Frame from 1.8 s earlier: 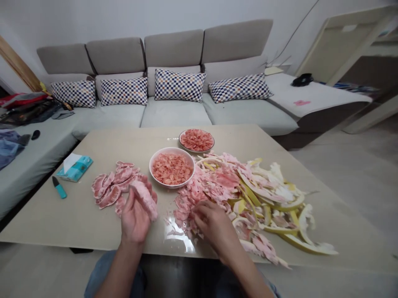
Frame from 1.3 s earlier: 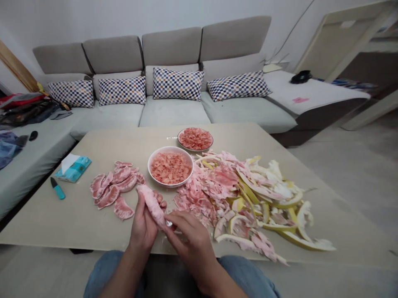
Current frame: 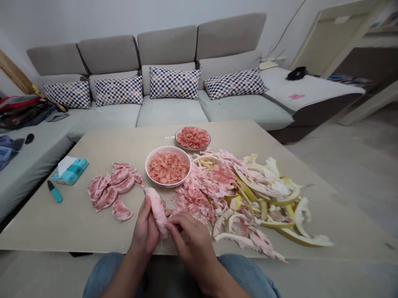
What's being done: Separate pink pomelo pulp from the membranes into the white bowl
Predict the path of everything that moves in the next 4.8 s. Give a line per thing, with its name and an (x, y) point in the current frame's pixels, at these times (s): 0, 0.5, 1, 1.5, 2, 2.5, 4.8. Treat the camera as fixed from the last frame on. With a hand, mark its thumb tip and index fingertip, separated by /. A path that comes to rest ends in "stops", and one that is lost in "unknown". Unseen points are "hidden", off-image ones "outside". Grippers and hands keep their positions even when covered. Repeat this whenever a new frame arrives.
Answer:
pink pomelo segment: (158, 213) (156, 212) (158, 207) (158, 206) (157, 212) (159, 209) (177, 220)
left hand: (150, 194)/(156, 198) (148, 194)/(154, 196) (154, 197)/(155, 196) (163, 203)/(157, 198) (149, 195)/(154, 198) (156, 199)/(156, 200) unknown
right hand: (171, 223)/(167, 229) (198, 206)/(187, 200) (170, 227)/(165, 218) (173, 224)/(169, 228) (197, 205)/(188, 201) (169, 224)/(164, 221) (190, 229)/(185, 234)

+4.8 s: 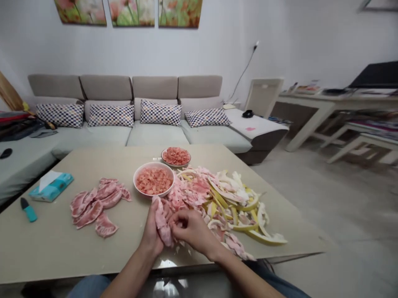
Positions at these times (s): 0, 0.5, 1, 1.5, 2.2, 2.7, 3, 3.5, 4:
pink pomelo segment: (162, 221) (150, 219) (148, 217) (151, 218) (145, 212) (157, 214) (157, 216) (160, 222) (163, 216)
right hand: (173, 228)/(169, 232) (171, 226)/(169, 230) (160, 230)/(156, 226) (163, 230)/(157, 232) (173, 208)/(167, 206) (165, 217)/(160, 214) (165, 219)/(160, 219) (179, 206)/(174, 206) (180, 203)/(176, 205)

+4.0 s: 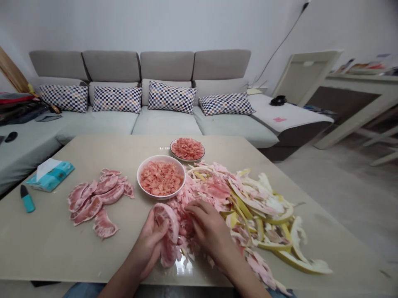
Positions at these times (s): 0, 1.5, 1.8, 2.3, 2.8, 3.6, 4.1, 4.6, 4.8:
pink pomelo segment: (169, 230) (168, 229) (169, 230) (172, 227) (175, 237) (163, 229) (170, 228) (175, 231) (178, 232)
left hand: (170, 219)/(169, 207) (156, 208)/(161, 221) (171, 221)/(174, 209) (174, 223)/(175, 209) (172, 223)/(177, 210) (162, 212)/(167, 207) (170, 219)/(169, 205) (172, 231)/(174, 214) (173, 233)/(173, 216)
right hand: (192, 213)/(186, 213) (186, 214)/(179, 209) (178, 219)/(174, 213) (179, 220)/(179, 226) (185, 223)/(190, 228) (183, 216)/(176, 213) (173, 226)/(172, 233) (178, 238)/(182, 245) (180, 242)/(185, 246)

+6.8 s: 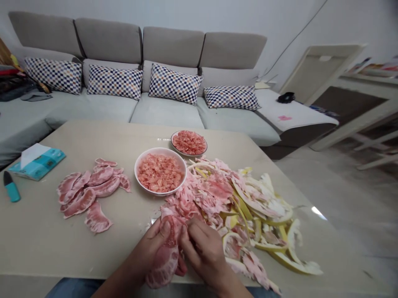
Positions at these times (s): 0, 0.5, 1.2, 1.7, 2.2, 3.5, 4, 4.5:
pink pomelo segment: (167, 251) (168, 247) (159, 244) (142, 228) (157, 233) (154, 240) stops
right hand: (184, 230)/(188, 247) (181, 221)/(181, 211) (178, 223)/(181, 241) (205, 208)/(205, 224) (162, 240)/(170, 239) (177, 196)/(178, 201) (155, 177)/(156, 177) (161, 172)/(166, 178)

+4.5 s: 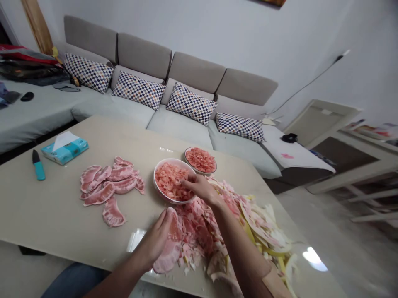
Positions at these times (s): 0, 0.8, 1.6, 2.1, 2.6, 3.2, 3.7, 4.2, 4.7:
pink pomelo segment: (170, 242) (167, 236) (180, 246) (179, 223) (184, 232) (185, 237) (186, 239) (186, 238) (186, 232)
left hand: (169, 213)/(173, 207) (169, 207)/(180, 208) (174, 208)/(189, 218) (183, 222)/(175, 204) (188, 235)/(183, 208) (187, 241)/(183, 209) (188, 244)/(184, 214) (191, 244)/(189, 221) (195, 235)/(184, 209)
right hand: (183, 181)/(186, 188) (197, 212)/(199, 219) (198, 231)/(197, 224) (195, 231)/(191, 226) (196, 238)/(192, 241) (194, 241)/(189, 242) (194, 243)/(189, 245) (196, 244)/(191, 244) (191, 240)/(188, 241)

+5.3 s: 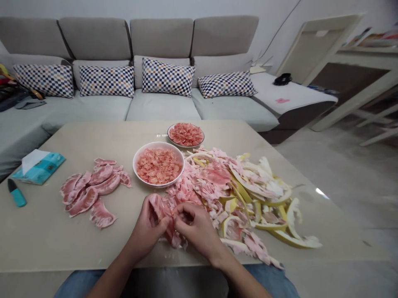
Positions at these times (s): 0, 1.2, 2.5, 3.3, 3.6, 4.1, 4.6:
pink pomelo segment: (165, 217) (158, 217) (154, 203) (154, 202) (149, 202) (158, 203) (164, 214)
left hand: (170, 216)/(162, 199) (153, 208)/(159, 209) (171, 210)/(150, 192) (170, 211)/(152, 195) (161, 205)/(146, 194) (126, 193)/(150, 201) (164, 208)/(161, 193)
right hand: (176, 219)/(173, 221) (177, 211)/(184, 227) (170, 217)/(173, 224) (173, 211)/(174, 217) (162, 223)/(162, 206) (184, 200)/(178, 193) (183, 200)/(176, 193)

